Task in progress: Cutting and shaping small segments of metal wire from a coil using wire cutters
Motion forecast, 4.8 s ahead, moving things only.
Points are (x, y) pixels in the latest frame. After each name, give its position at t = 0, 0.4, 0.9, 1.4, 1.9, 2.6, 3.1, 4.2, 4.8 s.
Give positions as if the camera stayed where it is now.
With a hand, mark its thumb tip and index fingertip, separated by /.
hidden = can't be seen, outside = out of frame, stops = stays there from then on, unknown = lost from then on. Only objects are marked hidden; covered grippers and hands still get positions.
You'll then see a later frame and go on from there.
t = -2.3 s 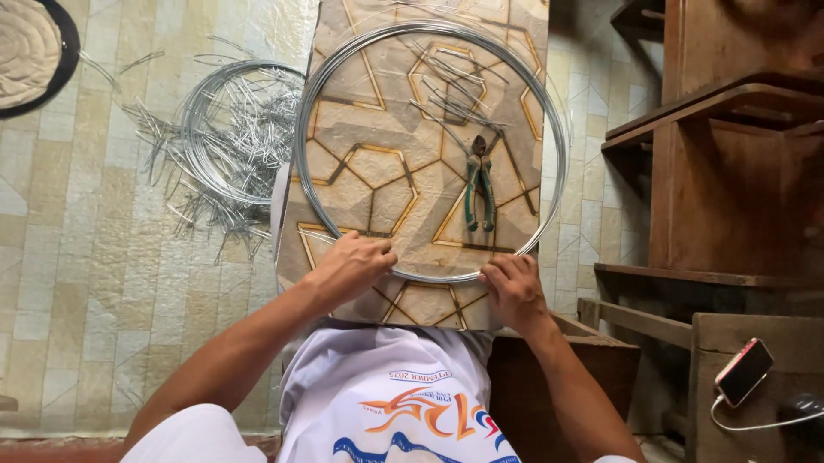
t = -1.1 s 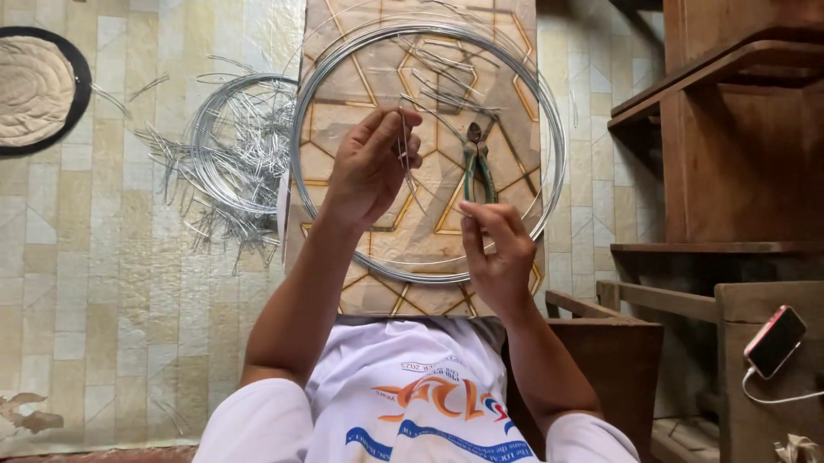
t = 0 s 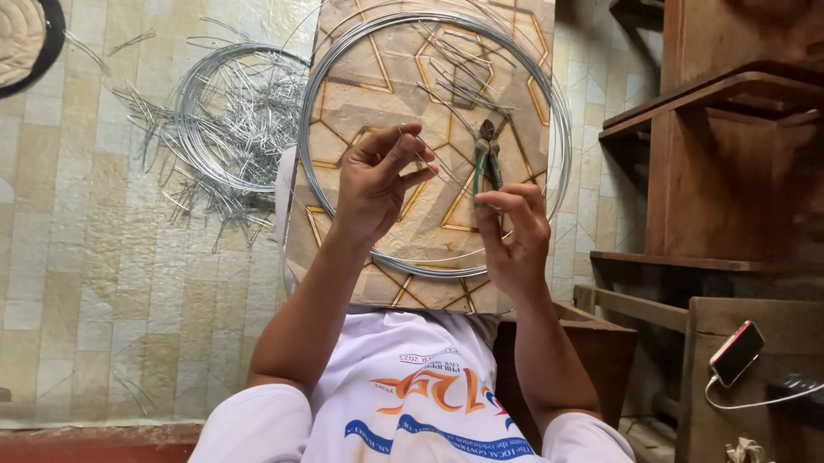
small bunch of short wire segments: (430, 157) (444, 172) (442, 175) (429, 177) (425, 188) (424, 189) (422, 190) (399, 183) (415, 192)
left hand: (409, 141)/(414, 128) (429, 165)/(433, 148) (424, 170)/(430, 154) (413, 169)/(419, 155) (405, 176)/(411, 165) (406, 178)/(413, 169) (406, 181)/(413, 171) (379, 173)/(387, 169) (392, 182)/(406, 169)
right hand: (482, 205)/(480, 193) (477, 194)/(481, 189) (470, 193)/(473, 189) (454, 194)/(456, 190) (444, 204)/(446, 199) (447, 207)/(443, 202) (447, 207)/(443, 205) (458, 221)/(456, 198) (460, 213)/(458, 210)

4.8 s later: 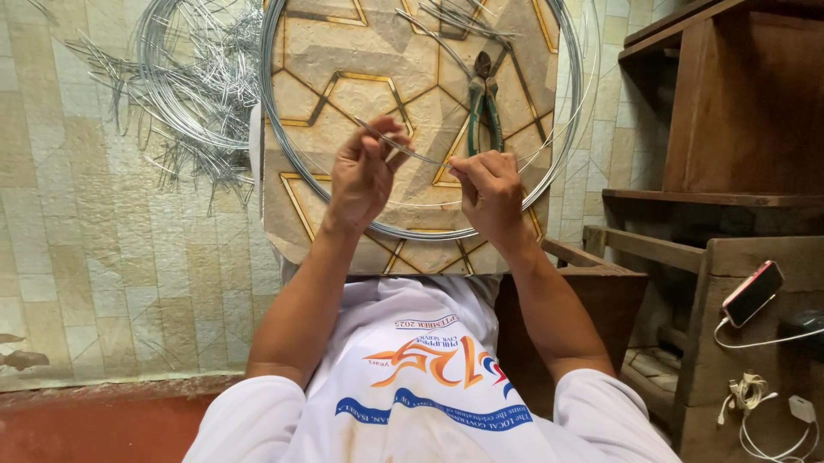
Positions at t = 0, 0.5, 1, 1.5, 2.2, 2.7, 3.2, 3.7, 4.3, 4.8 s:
small bunch of short wire segments: (399, 147) (388, 152) (387, 153) (387, 156) (396, 172) (410, 200) (397, 165) (386, 113) (390, 102) (390, 102)
left hand: (372, 137)/(388, 120) (434, 172)/(434, 164) (419, 165)/(424, 164) (420, 166)/(425, 163) (424, 175)/(430, 171) (435, 189)/(450, 187) (429, 161)/(435, 156) (392, 134)/(394, 93) (444, 192)/(453, 191) (453, 203)/(457, 197)
right hand: (452, 168)/(449, 165) (444, 173)/(437, 170) (447, 177)/(442, 168) (451, 174)/(444, 166) (451, 175)/(452, 174) (447, 175)/(450, 176) (441, 187)/(445, 190) (449, 194)/(448, 191) (456, 191)/(465, 172) (428, 194)/(469, 179)

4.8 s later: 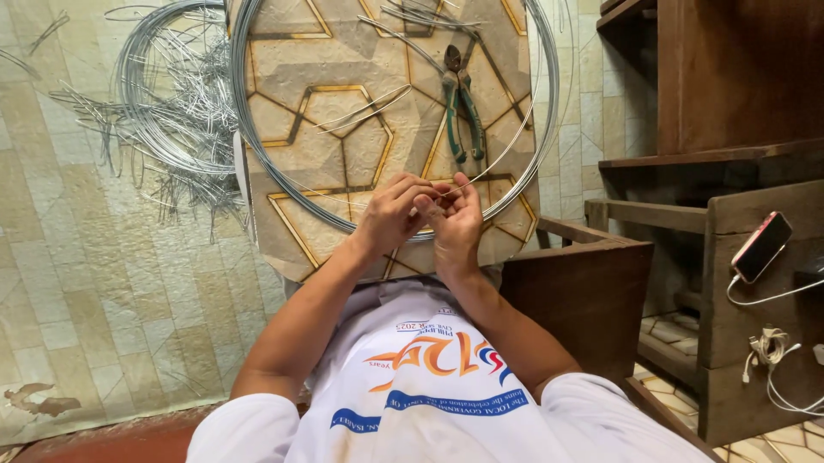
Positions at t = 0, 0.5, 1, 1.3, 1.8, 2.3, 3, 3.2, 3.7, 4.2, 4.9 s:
left hand: (440, 203)/(443, 197) (435, 202)/(437, 201) (433, 200)/(430, 202) (436, 201)/(433, 198) (496, 162)/(503, 155) (487, 168)/(498, 160) (488, 171)/(491, 160) (480, 172)/(488, 163) (481, 174)/(484, 169) (479, 184)/(472, 185) (456, 242)/(453, 233)
right hand: (416, 197)/(455, 176) (423, 199)/(456, 184) (433, 192)/(452, 184) (440, 186)/(454, 183) (454, 187)/(463, 183) (442, 186)/(452, 177) (467, 192)/(459, 206) (478, 197)/(467, 210) (476, 196)/(465, 200) (546, 172)/(536, 174) (558, 44)/(549, 57)

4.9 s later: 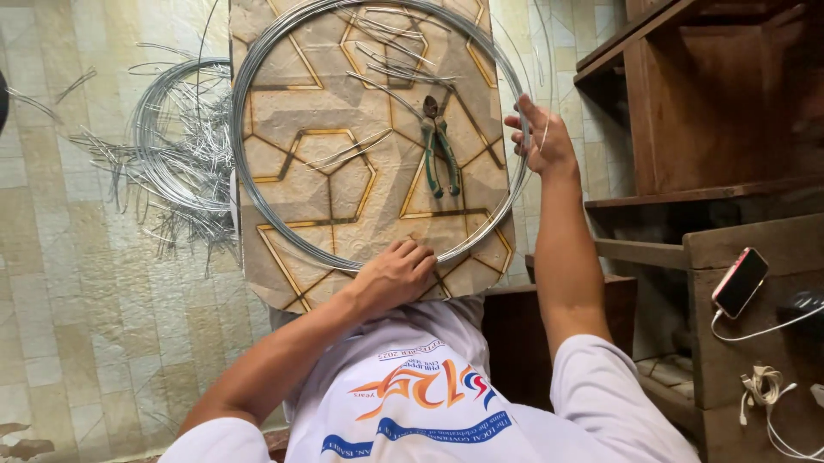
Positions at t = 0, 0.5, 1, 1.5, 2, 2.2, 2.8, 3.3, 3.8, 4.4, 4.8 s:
large silver wire coil: (381, 134) (391, 117) (403, 125) (388, 129) stops
green-handled wire cutters: (436, 144) (436, 144) (436, 144) (436, 144) (436, 144) (436, 144) (461, 190) (453, 248) (449, 240) stops
left hand: (435, 270)/(432, 262) (371, 240)/(367, 237) (372, 215)/(376, 212) (377, 215)/(383, 208) (390, 210)/(393, 207) (391, 204)/(396, 204) (383, 202)/(386, 198) (387, 201)/(391, 197) stops
right hand: (525, 94)/(519, 105) (525, 154)/(526, 158) (509, 208)/(509, 207) (506, 224)/(510, 234) (468, 184)/(464, 184) (484, 187)/(478, 173) (472, 208)/(479, 207) (474, 272)/(465, 263) (465, 264)/(455, 252) (471, 265)/(460, 254) (465, 262)/(463, 251)

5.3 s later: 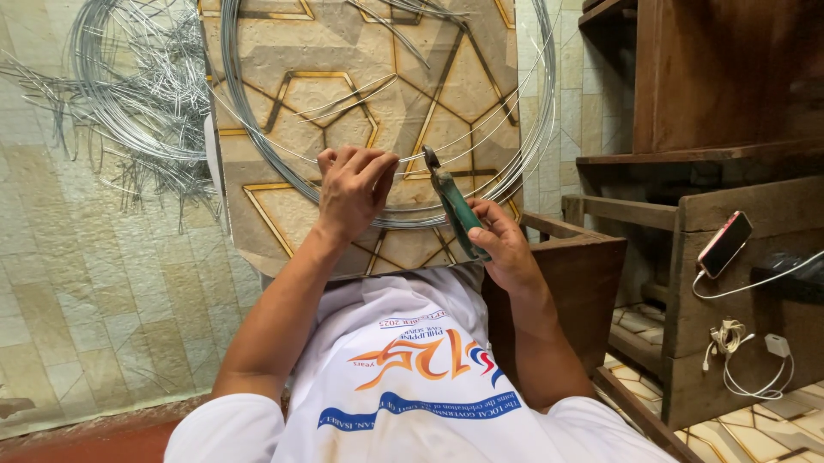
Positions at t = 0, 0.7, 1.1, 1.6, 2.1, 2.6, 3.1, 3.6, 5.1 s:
large silver wire coil: (388, 72) (389, 69) (389, 65) (389, 67) (395, 62) (405, 66) (410, 67) (416, 65) (403, 55)
left hand: (393, 163)/(398, 159) (394, 163)/(397, 160) (395, 163)/(400, 158) (394, 161)/(398, 156) (393, 165)/(398, 158) (398, 170)/(399, 164) (420, 156)/(444, 146) (417, 162)/(453, 152) (405, 161)/(445, 152)
right hand: (471, 229)/(471, 219) (453, 217)/(460, 199) (448, 220)/(444, 212) (437, 219)/(455, 217) (433, 226)/(450, 219) (428, 224)/(444, 223) (429, 220)/(445, 221) (429, 217)/(446, 220) (434, 213)/(445, 221)

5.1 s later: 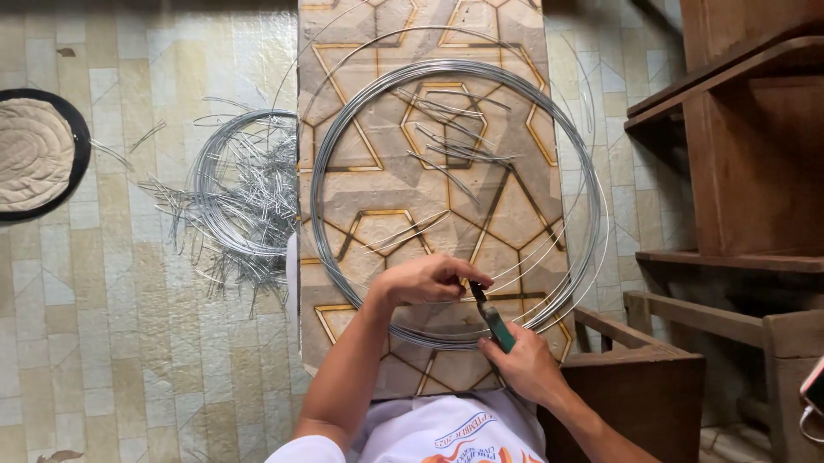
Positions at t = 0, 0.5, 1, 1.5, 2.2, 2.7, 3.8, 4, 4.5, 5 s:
large silver wire coil: (455, 203) (449, 197) (451, 200) (451, 208) (450, 212) (450, 225) (455, 246) (446, 235) (449, 212) (447, 201)
green-handled wire cutters: (494, 322) (493, 320) (497, 323) (483, 354) (487, 367) stops
small bunch of short wire segments: (407, 233) (407, 233) (407, 233) (407, 233) (407, 233) (407, 233) (481, 184) (478, 171) (474, 163) (474, 163)
left hand: (454, 294)/(493, 286) (461, 293)/(491, 285) (459, 295)/(493, 284) (447, 291)/(483, 287) (453, 305)/(484, 306) (475, 293)/(497, 288) (490, 191)/(491, 192) (474, 178)/(485, 163) (424, 254)/(422, 247) (397, 325)/(396, 319)
right hand: (483, 341)/(494, 349) (479, 339)/(495, 344) (480, 337)/(496, 339) (487, 378)/(495, 341) (503, 282)/(499, 279) (478, 293)/(473, 294) (511, 318)/(501, 311) (499, 316)/(493, 304) (503, 308)/(497, 291) (492, 333)/(493, 324)

